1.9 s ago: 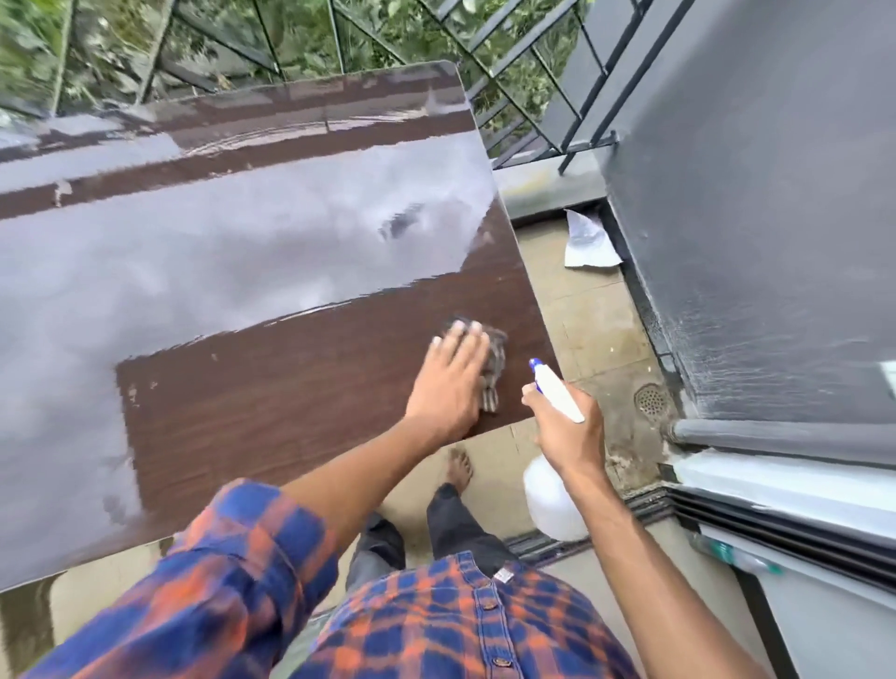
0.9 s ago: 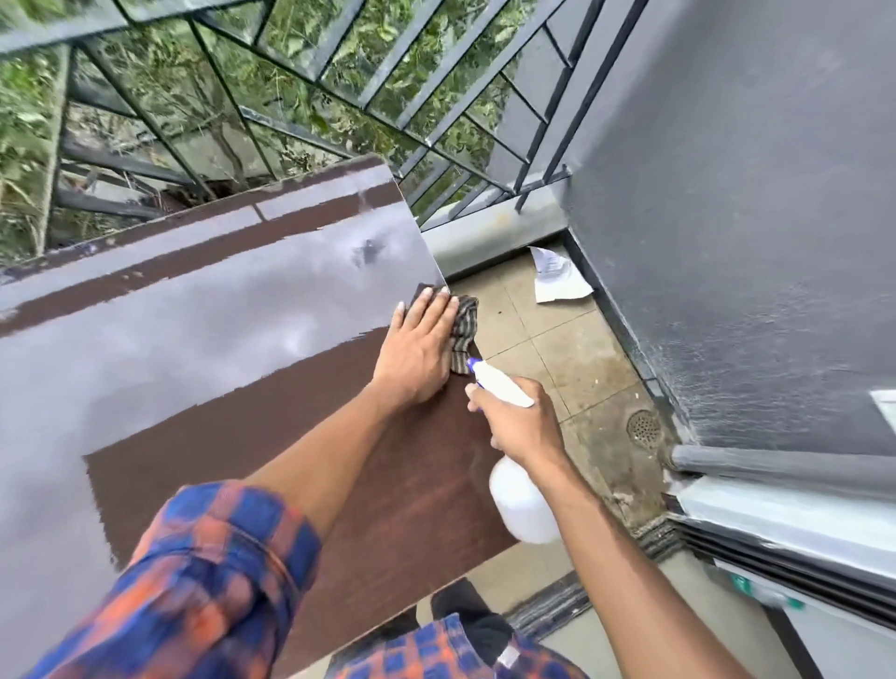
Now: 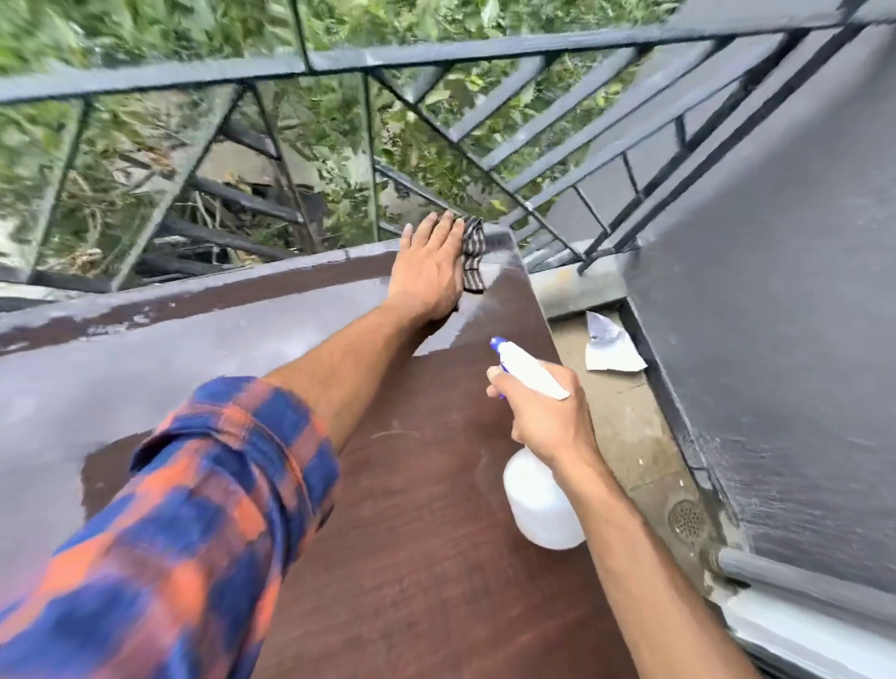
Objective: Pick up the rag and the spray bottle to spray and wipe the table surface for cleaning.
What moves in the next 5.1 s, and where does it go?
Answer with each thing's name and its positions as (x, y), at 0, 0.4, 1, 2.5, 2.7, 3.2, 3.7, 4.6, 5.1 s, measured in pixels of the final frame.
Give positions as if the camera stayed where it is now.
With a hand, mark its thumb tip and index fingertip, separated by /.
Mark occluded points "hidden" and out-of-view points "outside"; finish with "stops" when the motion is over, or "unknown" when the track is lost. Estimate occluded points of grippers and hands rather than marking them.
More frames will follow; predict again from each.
striped dark rag: (465, 252) (170, 277) (198, 315) (476, 438) (320, 497) outside (566, 627) outside (609, 641)
white spray bottle with blue nozzle: (540, 472) (386, 470) (413, 511) (584, 639) outside outside outside outside outside
left hand: (458, 261)/(455, 226) (168, 292)/(146, 261) (204, 337)/(165, 306) (480, 487)/(471, 427) (323, 538)/(311, 486) outside (564, 676)/(558, 603) outside outside/(600, 615)
right hand: (496, 370)/(496, 381) (308, 385)/(332, 404) (339, 418)/(368, 435) (508, 541)/(519, 543) (479, 604)/(482, 597) outside (600, 648)/(608, 663) outside outside/(697, 677)

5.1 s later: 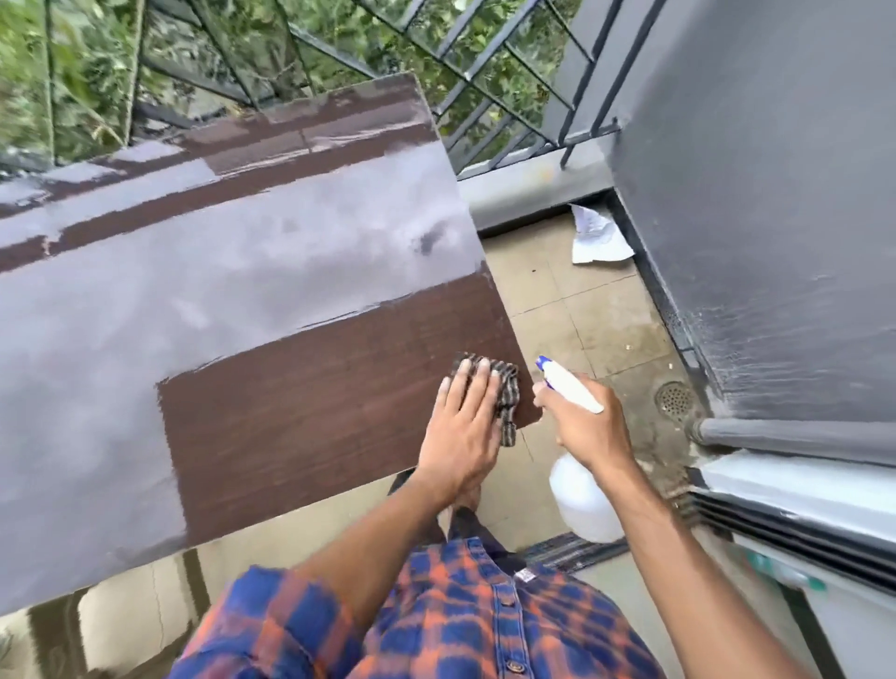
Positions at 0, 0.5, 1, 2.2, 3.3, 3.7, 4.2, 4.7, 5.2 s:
striped dark rag: (496, 395) (499, 265) (441, 108) (547, 394) (85, 545) outside outside (130, 437) outside
white spray bottle with blue nozzle: (585, 470) (561, 403) (488, 301) (554, 550) (309, 561) (156, 594) (24, 606) (134, 540) (74, 495)
left hand: (494, 421)/(491, 377) (491, 282)/(501, 260) (433, 111)/(436, 91) (510, 429)/(537, 399) (63, 595)/(82, 529) outside outside (142, 496)/(155, 444) outside
right hand: (535, 387)/(536, 387) (532, 316)/(539, 340) (457, 220)/(470, 248) (538, 442)/(544, 458) (226, 501)/(264, 502) (60, 546)/(117, 538) outside (96, 468)/(87, 488) outside/(24, 461)

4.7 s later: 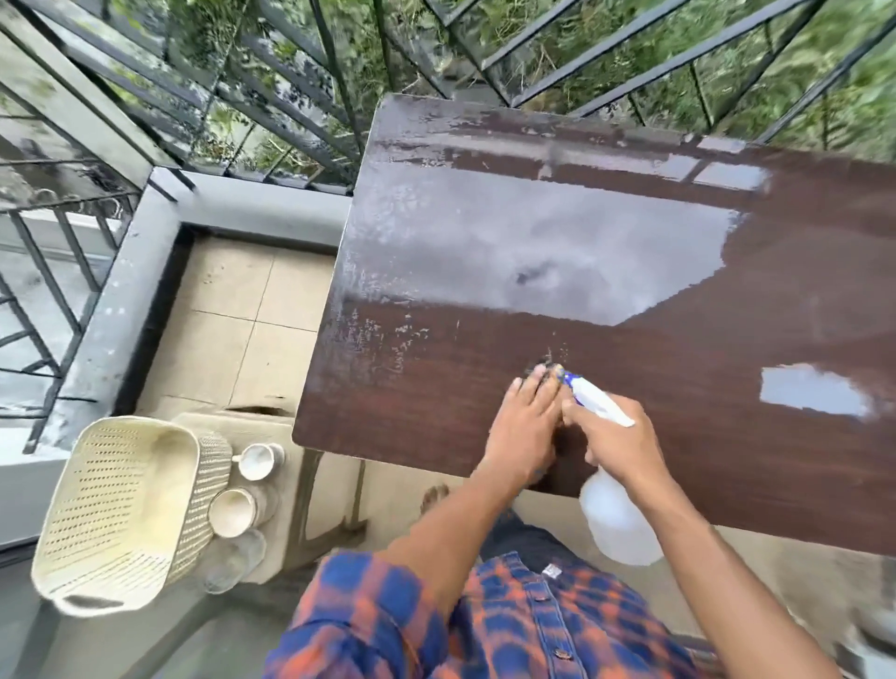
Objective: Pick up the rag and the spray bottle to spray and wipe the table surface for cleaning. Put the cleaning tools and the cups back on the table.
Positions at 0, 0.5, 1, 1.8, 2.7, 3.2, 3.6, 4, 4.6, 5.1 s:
striped dark rag: (543, 381) (326, 377) (439, 258) (529, 214) (569, 165) (399, 152) (432, 221) (348, 352) (214, 538) (123, 544)
white spray bottle with blue nozzle: (617, 494) (569, 431) (618, 422) (586, 359) (585, 328) (545, 288) (552, 339) (533, 416) (393, 483) (107, 488)
left hand: (543, 439)/(558, 397) (348, 410)/(325, 373) (440, 296)/(440, 256) (508, 245)/(526, 214) (549, 191)/(570, 155) (402, 176)/(396, 139) (424, 247)/(431, 219) (343, 393)/(347, 344) (196, 580)/(177, 543) (91, 572)/(87, 546)
right hand: (568, 406)/(573, 424) (508, 355)/(521, 372) (570, 337)/(577, 357) (552, 270)/(555, 286) (563, 238)/(563, 259) (520, 196)/(523, 220) (513, 244)/(518, 274) (466, 343)/(479, 360) (279, 476)/(320, 468) outside/(24, 471)

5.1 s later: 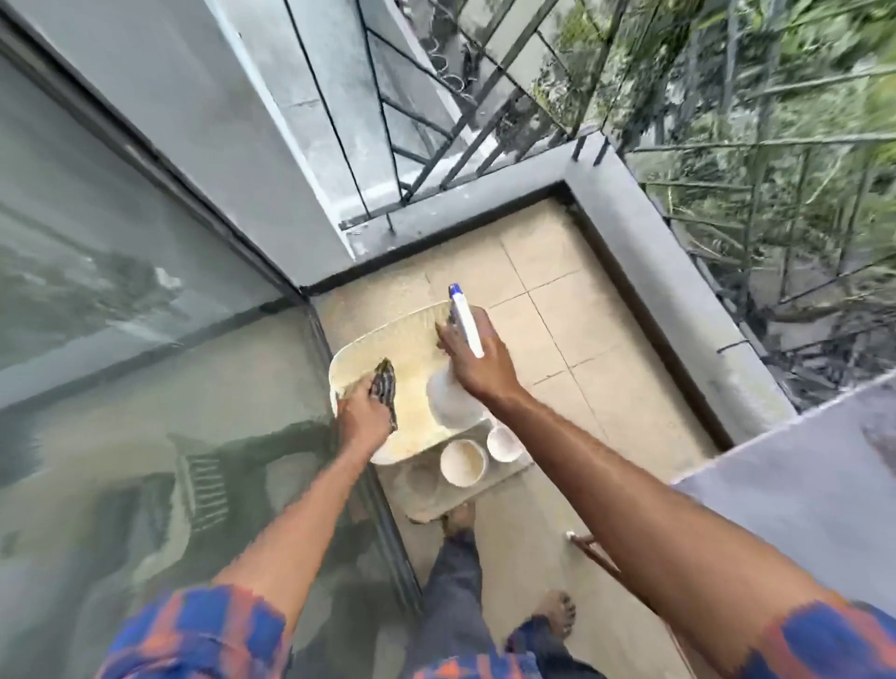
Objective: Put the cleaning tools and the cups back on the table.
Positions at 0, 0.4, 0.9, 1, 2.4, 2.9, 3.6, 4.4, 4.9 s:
white spray bottle with blue nozzle: (458, 379) (428, 358) (437, 367) stops
cream cup: (463, 462) (463, 462) (463, 462) (463, 462) (572, 428) outside outside stops
small white mug: (505, 442) (505, 442) (505, 442) (505, 442) (647, 457) outside outside outside outside
left hand: (369, 401)/(375, 375) (401, 391)/(395, 365) (417, 403)/(425, 392) (433, 425)/(440, 420) (582, 458)/(577, 452) outside outside outside (506, 499)/(490, 502)
right hand: (438, 320)/(446, 320) (405, 335)/(426, 308) (449, 383)/(453, 356) (474, 392)/(476, 377) (635, 475)/(639, 422) outside outside outside (720, 553)/(717, 549)

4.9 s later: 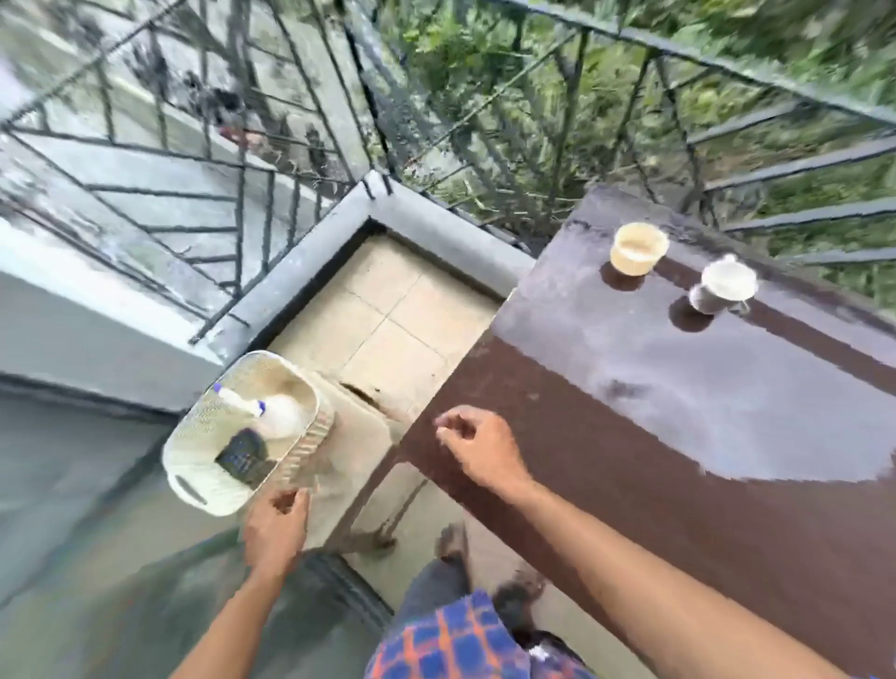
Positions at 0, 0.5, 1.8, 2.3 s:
clear drinking glass: (281, 526) (281, 526) (354, 428) (691, 376)
clear drinking glass: hidden (294, 488) (457, 441) (830, 439)
left hand: (307, 492)/(306, 503) (284, 558)/(241, 555) (385, 450)/(344, 402) (714, 416)/(686, 340)
right hand: (439, 436)/(431, 434) (308, 519)/(303, 462) (433, 472)/(465, 406) (788, 451)/(844, 415)

